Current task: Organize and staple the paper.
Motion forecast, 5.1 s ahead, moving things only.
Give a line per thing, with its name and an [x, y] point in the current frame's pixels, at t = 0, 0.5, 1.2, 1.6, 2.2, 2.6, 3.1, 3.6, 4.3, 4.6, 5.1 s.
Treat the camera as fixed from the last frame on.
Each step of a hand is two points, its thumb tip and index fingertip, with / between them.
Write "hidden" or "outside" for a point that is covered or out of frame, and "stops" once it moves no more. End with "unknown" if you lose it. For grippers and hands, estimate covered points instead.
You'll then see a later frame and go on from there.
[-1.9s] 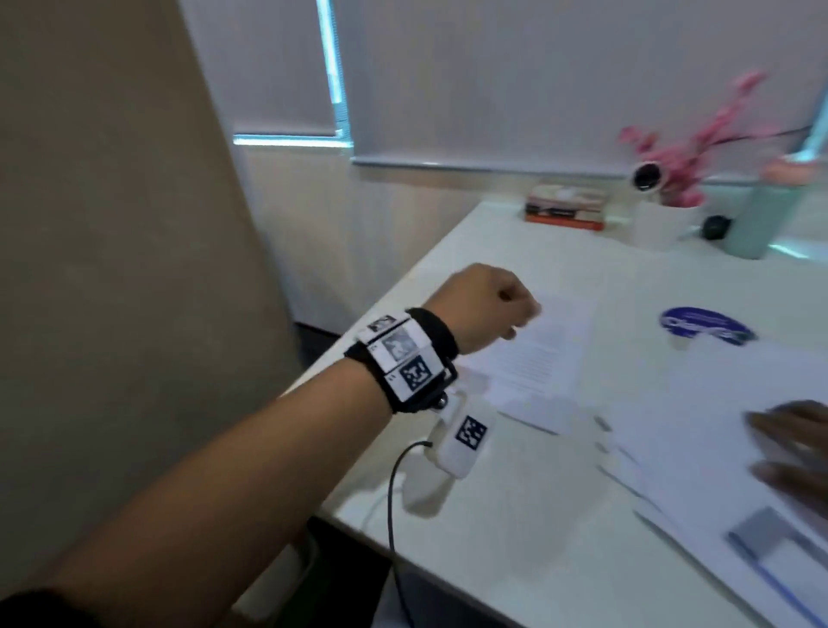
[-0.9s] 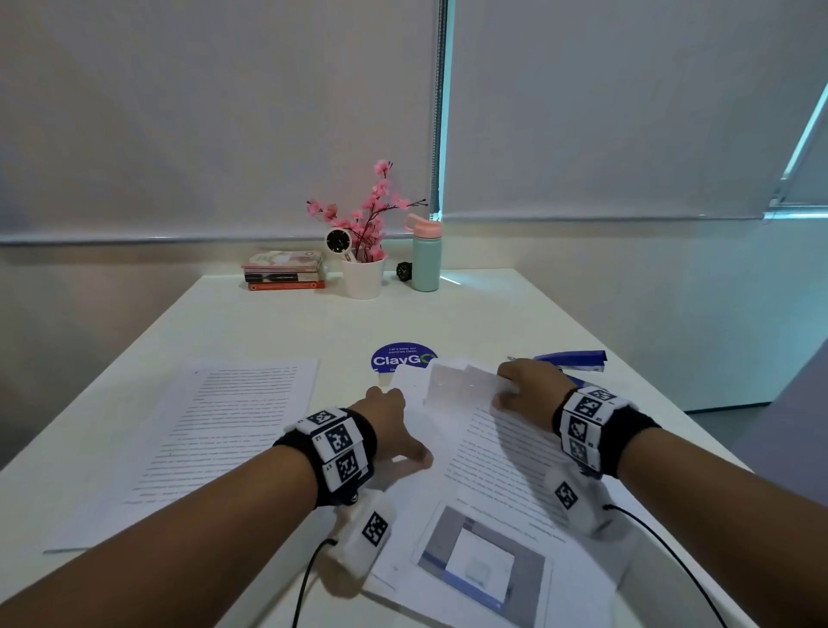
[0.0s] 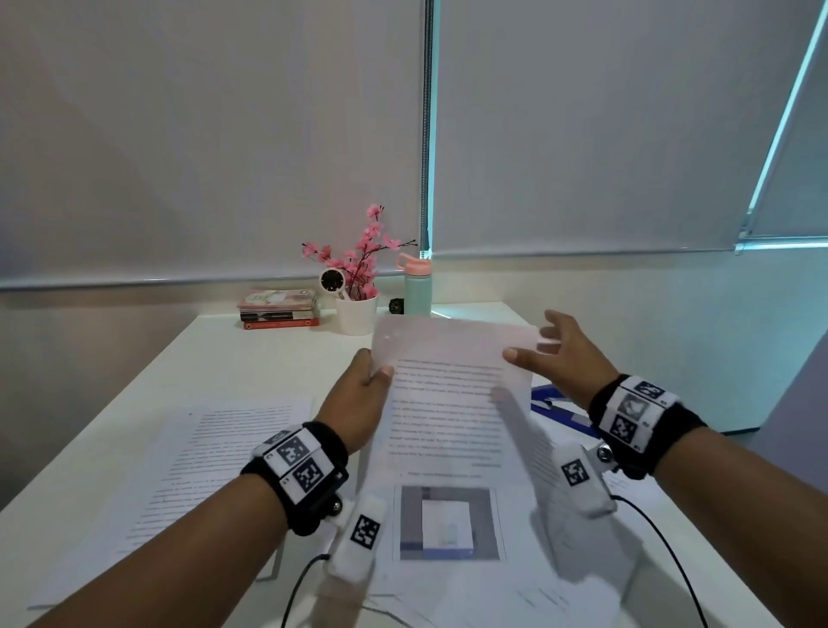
blue stapler: [559, 408] [559, 408] [559, 408] [530, 403] [458, 311] [453, 317] [420, 341] [405, 351] [392, 351] [410, 392] [398, 431]
printed sheets with grey picture: [448, 460] [444, 343] [399, 450] [417, 488] [438, 498] [449, 513] [441, 515] [432, 520] [408, 522] [250, 512] [180, 488]
left hand: [387, 361]/[387, 372] [364, 298]/[366, 291] [341, 379]/[331, 397] [367, 427]/[353, 444] [393, 427]/[388, 441] [409, 422]/[402, 433] [400, 426]/[396, 436] [396, 429]/[396, 439] [399, 412]/[402, 422] [260, 390]/[266, 401] [174, 403]/[162, 399]
right hand: [502, 353]/[538, 318] [509, 297]/[500, 281] [529, 363]/[537, 346] [539, 409]/[552, 399] [480, 283]/[480, 289] [456, 295]/[462, 331] [440, 299]/[443, 333] [438, 308]/[433, 332] [444, 303]/[441, 332] [454, 346]/[475, 368] [438, 443]/[465, 439]

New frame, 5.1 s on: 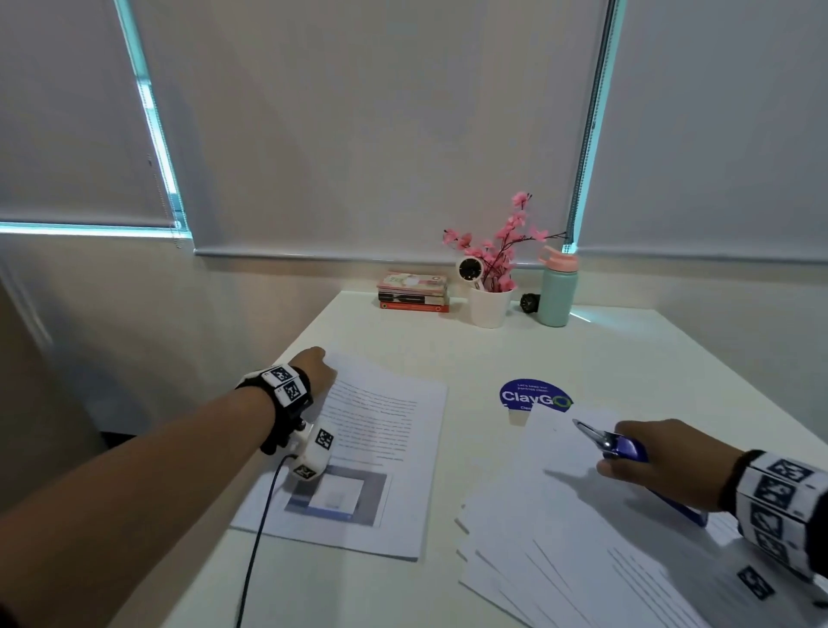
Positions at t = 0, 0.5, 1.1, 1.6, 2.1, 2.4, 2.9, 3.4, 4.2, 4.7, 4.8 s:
blue stapler: [639, 460] [707, 451] [793, 518] [756, 561] [713, 558] [718, 563] [692, 569] [713, 567] [745, 563] [729, 524] [735, 526]
printed sheets with grey picture: [360, 453] [400, 435] stops
printed sheets with box diagram: [634, 544] [634, 544] [730, 591] [779, 613] [758, 627] [758, 627] [758, 627] [758, 627] [736, 601] stops
loose stack of printed papers: [517, 563] [517, 563] [561, 627] [588, 611] [542, 621] [542, 621] [542, 621] [542, 621] [586, 627] [577, 620] [577, 620]
left hand: [331, 368]/[321, 362] [419, 407]/[407, 374] [618, 590]/[593, 506] [624, 560]/[581, 497] [608, 554]/[624, 491] [609, 557]/[634, 499] [597, 559]/[633, 506] [598, 559]/[628, 508] [630, 546]/[583, 493] [663, 550]/[637, 484] [675, 563]/[641, 481]
right hand: [597, 464]/[629, 466] [673, 417]/[663, 377] [741, 465]/[707, 434] [695, 508]/[649, 486] [686, 540]/[626, 530] [681, 538]/[629, 533] [665, 552]/[613, 522] [633, 560]/[593, 520] [678, 499]/[641, 486] [676, 473]/[647, 459] [681, 475]/[654, 459]

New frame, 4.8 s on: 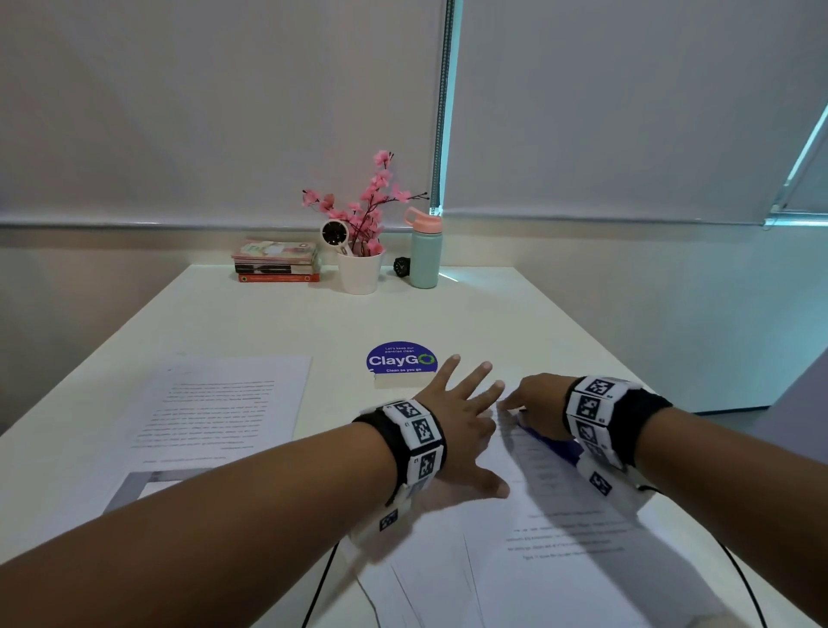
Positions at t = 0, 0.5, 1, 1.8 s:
blue stapler: [556, 444] [552, 454] [542, 434] [524, 400]
printed sheets with box diagram: [556, 508] [556, 508] [556, 508] [529, 493]
left hand: [511, 487]/[490, 421] [505, 491]/[507, 430] [503, 484]/[500, 420] [485, 477]/[488, 439]
right hand: [520, 409]/[501, 399] [510, 418]/[489, 391] [510, 428]/[484, 402] [484, 370]/[472, 321]

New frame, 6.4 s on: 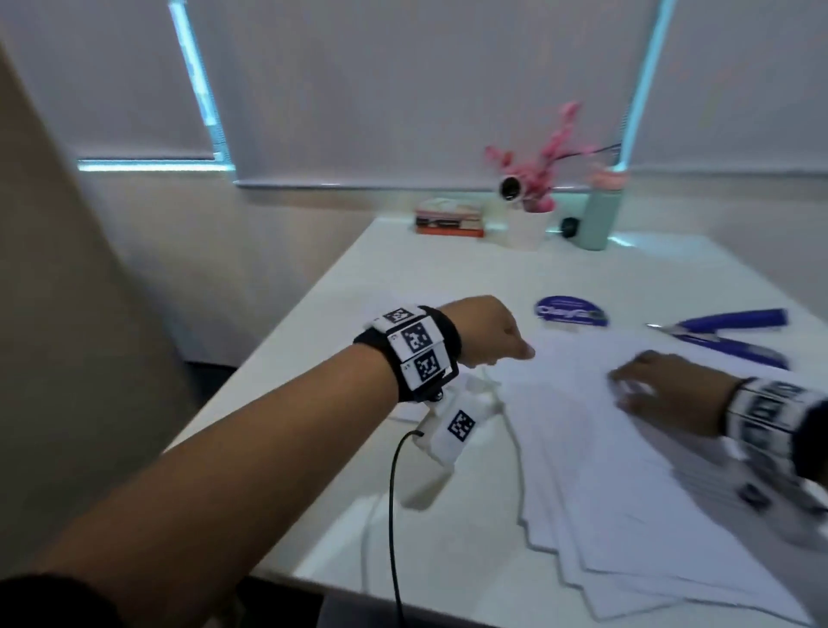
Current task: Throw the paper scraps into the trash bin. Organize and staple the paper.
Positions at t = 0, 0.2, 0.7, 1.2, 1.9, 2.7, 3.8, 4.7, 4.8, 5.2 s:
blue stapler: [724, 334] [724, 334] [724, 334] [724, 334] hidden hidden [687, 345] [699, 270] [702, 271] [690, 270]
printed sheets with box diagram: [634, 466] [634, 466] [700, 463] [706, 439] [641, 383] [691, 271] [620, 343] [728, 345] stops

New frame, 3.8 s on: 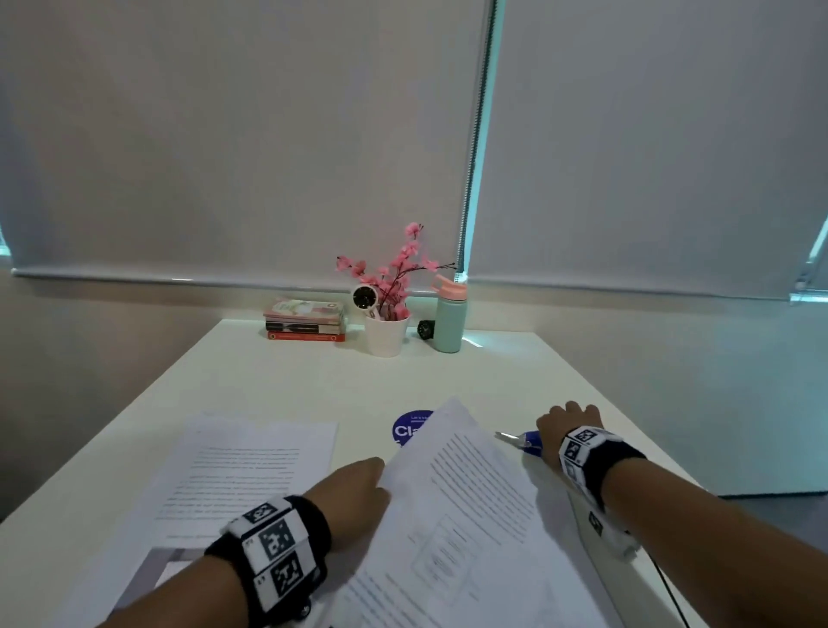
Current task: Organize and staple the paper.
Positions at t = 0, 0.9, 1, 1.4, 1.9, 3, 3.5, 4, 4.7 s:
blue stapler: [533, 443] [531, 380] [533, 381] [524, 381] [568, 410] [572, 520] [556, 551] [548, 562] [541, 553]
printed sheets with box diagram: [453, 537] [525, 564] [529, 565] [525, 572] [360, 502] [229, 518] stops
left hand: [386, 479]/[382, 492] [448, 487]/[447, 499] [452, 488]/[451, 498] [454, 498]/[449, 505] [281, 459]/[278, 448] [390, 529]/[385, 474] [502, 598]/[493, 520] [503, 604]/[503, 525] [504, 603]/[505, 530]
right hand: [544, 447]/[549, 436] [537, 342]/[542, 376] [541, 342]/[547, 382] [534, 340]/[525, 370] [549, 383]/[570, 379] [547, 505]/[527, 475] [520, 520]/[512, 516] [508, 527]/[500, 512] [509, 525]/[480, 487]

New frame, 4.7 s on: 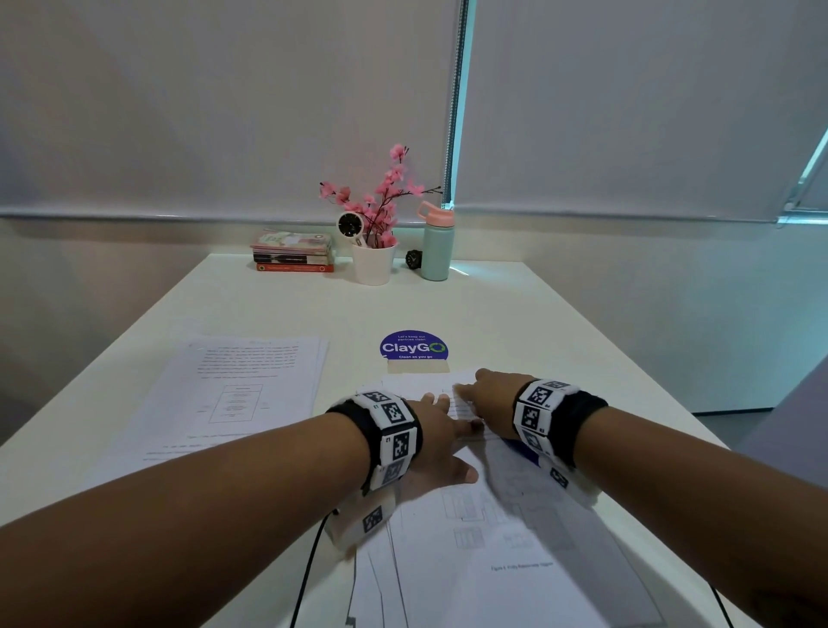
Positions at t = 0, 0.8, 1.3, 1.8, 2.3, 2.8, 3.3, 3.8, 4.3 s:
blue stapler: [520, 449] [520, 464] [503, 467] [479, 460] [518, 467] [549, 467] [533, 473] [536, 481] [526, 486]
loose stack of printed papers: [492, 508] [482, 505] [481, 515] [475, 514] [475, 512] [453, 508] [458, 515] [459, 518] [443, 516]
left hand: [478, 470]/[482, 418] [417, 475]/[430, 408] [431, 478]/[436, 422] [430, 479]/[434, 433] [427, 476]/[441, 420] [419, 448]/[406, 441] [436, 442]/[428, 428] [455, 431]/[429, 428] [428, 475]/[433, 411]
right hand: [486, 415]/[461, 388] [472, 438]/[429, 435] [481, 459]/[427, 445] [447, 448]/[415, 448] [473, 439]/[435, 432] [498, 430]/[469, 419] [489, 431]/[471, 432] [482, 444]/[458, 424] [478, 439]/[447, 437]

